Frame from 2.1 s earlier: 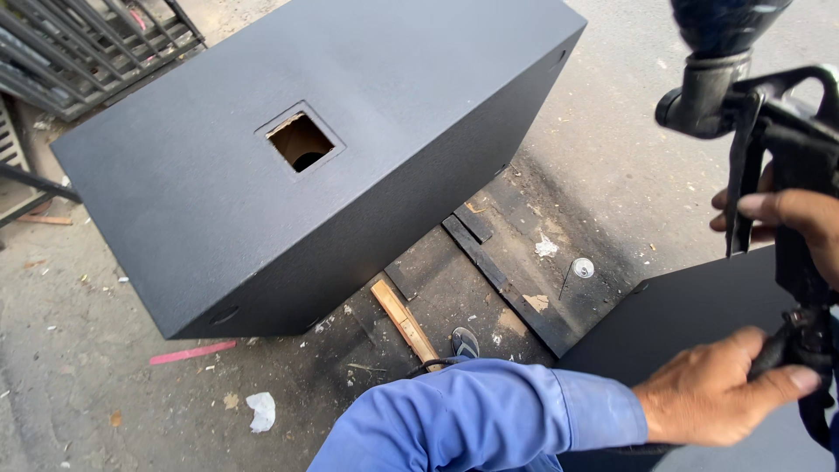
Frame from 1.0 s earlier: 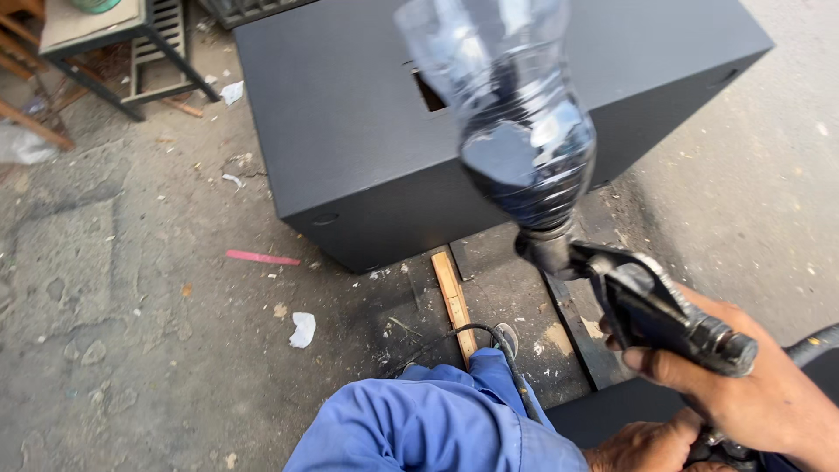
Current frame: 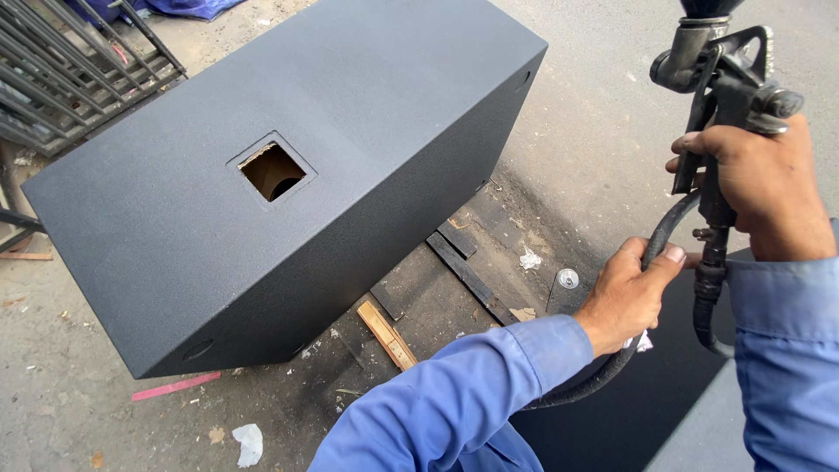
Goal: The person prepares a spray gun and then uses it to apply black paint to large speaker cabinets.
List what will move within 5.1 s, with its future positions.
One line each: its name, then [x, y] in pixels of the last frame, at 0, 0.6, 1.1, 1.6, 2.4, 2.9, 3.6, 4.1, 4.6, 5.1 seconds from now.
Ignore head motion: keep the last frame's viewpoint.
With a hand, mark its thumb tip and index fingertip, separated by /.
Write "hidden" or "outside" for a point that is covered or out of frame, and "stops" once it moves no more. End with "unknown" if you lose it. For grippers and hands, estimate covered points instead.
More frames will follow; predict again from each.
spray gun with plastic bottle hopper: [718, 89] [500, 184] [338, 267] [583, 73] hidden hidden [382, 75] outside outside outside
black air hose: [616, 361] [530, 417] [489, 240] [543, 334] [616, 331] [515, 461] [477, 358] [554, 203] [544, 191] [529, 118]
left hand: [679, 252]/[669, 271] [558, 310]/[547, 267] [451, 354]/[444, 310] [618, 191]/[621, 193] [751, 166]/[750, 184] [553, 305]/[539, 282] [492, 187]/[487, 188] [620, 38]/[625, 70] [591, 6]/[591, 41] outside
right hand: [677, 145]/[694, 148] [523, 255]/[531, 263] [389, 355]/[412, 363] [585, 149]/[568, 162] unknown

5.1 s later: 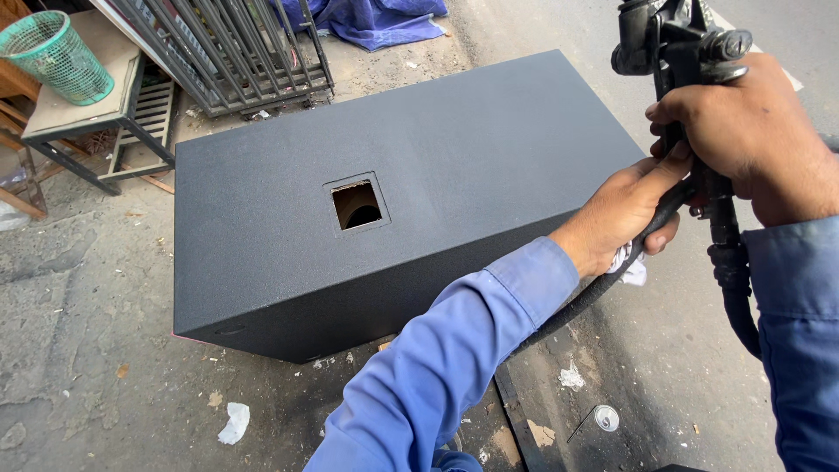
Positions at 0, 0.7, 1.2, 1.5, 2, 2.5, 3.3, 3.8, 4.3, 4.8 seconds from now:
spray gun with plastic bottle hopper: [678, 52] [640, 34] [599, 66] [636, 44] [702, 48] [726, 74] [299, 107] [184, 138] [563, 86] [814, 111]
black air hose: [596, 291] [581, 252] [547, 302] [561, 280] [601, 283] [606, 308] [378, 350] [323, 369] [509, 337] [640, 330]
left hand: [688, 147]/[686, 190] [650, 115]/[650, 164] [631, 152]/[633, 189] [651, 136]/[647, 171] [711, 137]/[702, 183] [725, 165]/[717, 207] [382, 189]/[411, 214] [302, 205]/[338, 222] [595, 183]/[595, 209] [791, 206]/[771, 260]
right hand: [653, 117]/[666, 124] [620, 93]/[629, 101] [595, 131]/[589, 130] [621, 112]/[616, 116] [683, 114]/[705, 115] [693, 133]/[704, 142] [335, 177]/[350, 182] [236, 202]/[253, 200] [562, 154]/[570, 162] [762, 171]/[775, 183]

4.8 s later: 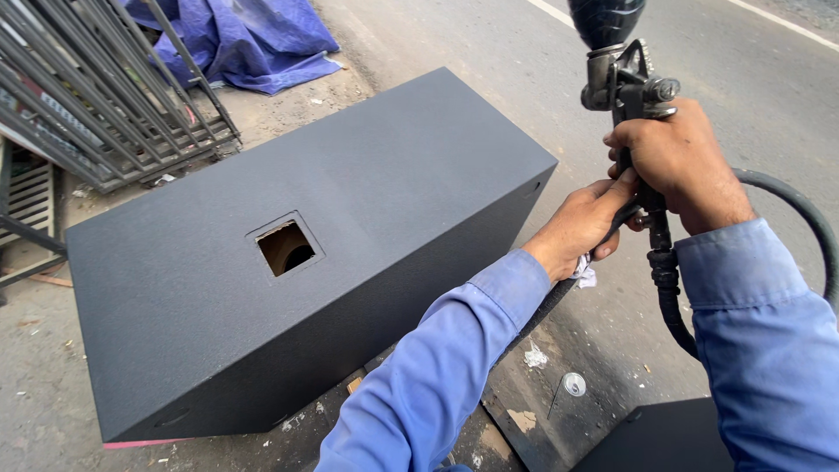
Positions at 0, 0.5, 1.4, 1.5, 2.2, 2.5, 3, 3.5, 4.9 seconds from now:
spray gun with plastic bottle hopper: [625, 89] [552, 138] [120, 328] [149, 309] [621, 168] [704, 176] [490, 252] [260, 382] [514, 467]
black air hose: [557, 295] [516, 375] outside outside [541, 398] [582, 404] [658, 302] [472, 319] outside
left hand: [631, 164]/[634, 209] [584, 225]/[595, 245] [281, 361]/[308, 357] [298, 351]/[324, 346] [635, 258]/[635, 285] [707, 276]/[699, 311] [564, 367]/[558, 349] [419, 450]/[408, 410] outside
right hand: [607, 141]/[617, 149] [552, 199]/[565, 208] [193, 393]/[174, 369] [218, 378]/[200, 356] [602, 236]/[624, 245] [678, 241]/[685, 252] [511, 332]/[529, 345] [336, 468]/[343, 452] outside

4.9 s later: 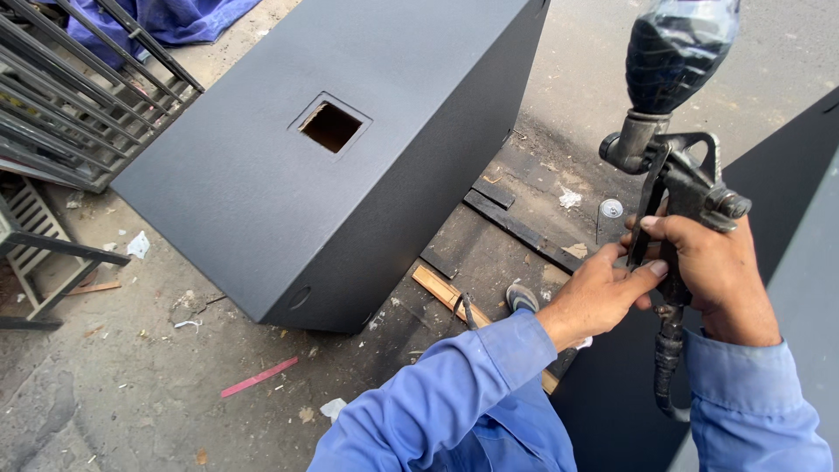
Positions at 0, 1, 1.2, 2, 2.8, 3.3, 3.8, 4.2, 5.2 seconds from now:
spray gun with plastic bottle hopper: [669, 160] outside outside [489, 424] [654, 149] [645, 177] [551, 314] [497, 426] [487, 369]
black air hose: [564, 361] outside outside outside [681, 268] [669, 298] [407, 399] outside [361, 432]
left hand: [663, 267]/[644, 258] outside outside outside [621, 215]/[597, 210] [611, 244]/[591, 234] [525, 396]/[509, 369] outside [479, 449]/[467, 429]
right hand: [649, 224]/[643, 219] outside outside [456, 471]/outside [609, 183]/[610, 186] [604, 210]/[605, 216] [517, 355]/[520, 356] outside/[465, 470] [462, 414]/[467, 413]

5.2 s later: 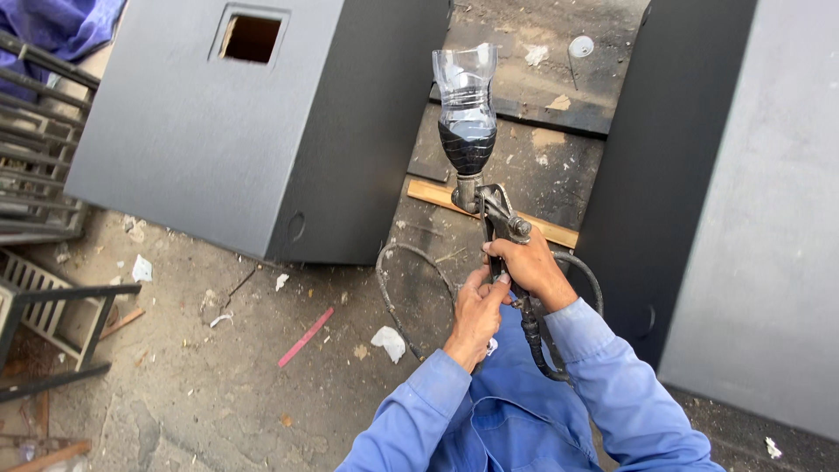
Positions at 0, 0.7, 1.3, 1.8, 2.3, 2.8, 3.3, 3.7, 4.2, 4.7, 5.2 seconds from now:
spray gun with plastic bottle hopper: [488, 201] outside outside [534, 103] [475, 259] [481, 218] [527, 85] [561, 1] [558, 39] [507, 198] [484, 303]
black air hose: [393, 308] [435, 150] [444, 157] [440, 241] [421, 339] [421, 305] [431, 214] [437, 168] [438, 189] [422, 304] [418, 385]
left hand: [506, 277]/[492, 272] [562, 61]/[542, 74] [566, 80]/[546, 85] [537, 199]/[522, 195] [497, 334]/[488, 323] [500, 290]/[490, 284] [528, 162]/[516, 164] [547, 91]/[535, 95] [542, 133]/[530, 133] [512, 275]/[503, 264] [495, 380]/[488, 363]
right hand: [479, 250]/[484, 250] [537, 32]/[540, 41] [549, 31]/[552, 37] [515, 157]/[518, 160] [468, 302]/[473, 298] [478, 261]/[480, 260] [511, 127]/[515, 131] [538, 46]/[539, 51] [535, 85]/[537, 89] [494, 242]/[499, 241] [473, 347]/[479, 342]

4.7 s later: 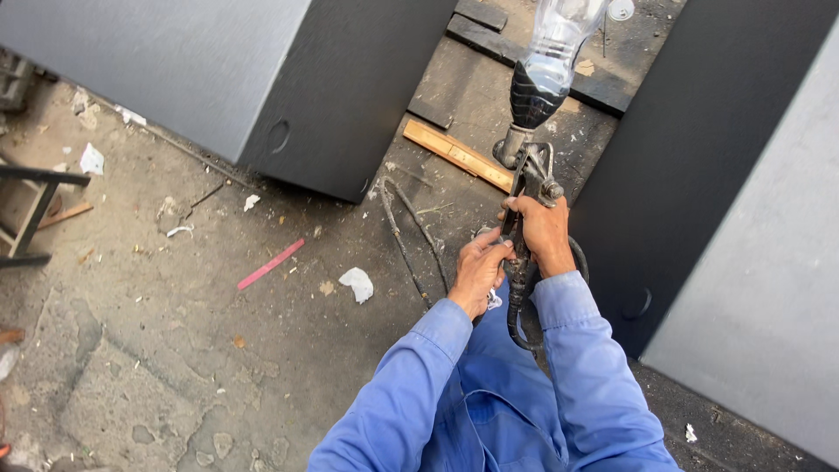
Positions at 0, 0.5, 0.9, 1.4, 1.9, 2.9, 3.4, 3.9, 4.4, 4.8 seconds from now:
spray gun with plastic bottle hopper: [527, 157] [473, 267] [433, 321] [339, 471] outside outside outside outside outside outside
black air hose: [406, 256] [387, 338] [376, 367] [290, 470] outside [211, 455] outside outside outside outside
left hand: [510, 243]/[500, 229] [468, 346]/[463, 327] [445, 401]/[441, 380] outside outside outside outside outside outside outside
right hand: [502, 204]/[506, 204] [453, 309]/[460, 305] [431, 367]/[441, 358] outside outside outside outside outside outside outside

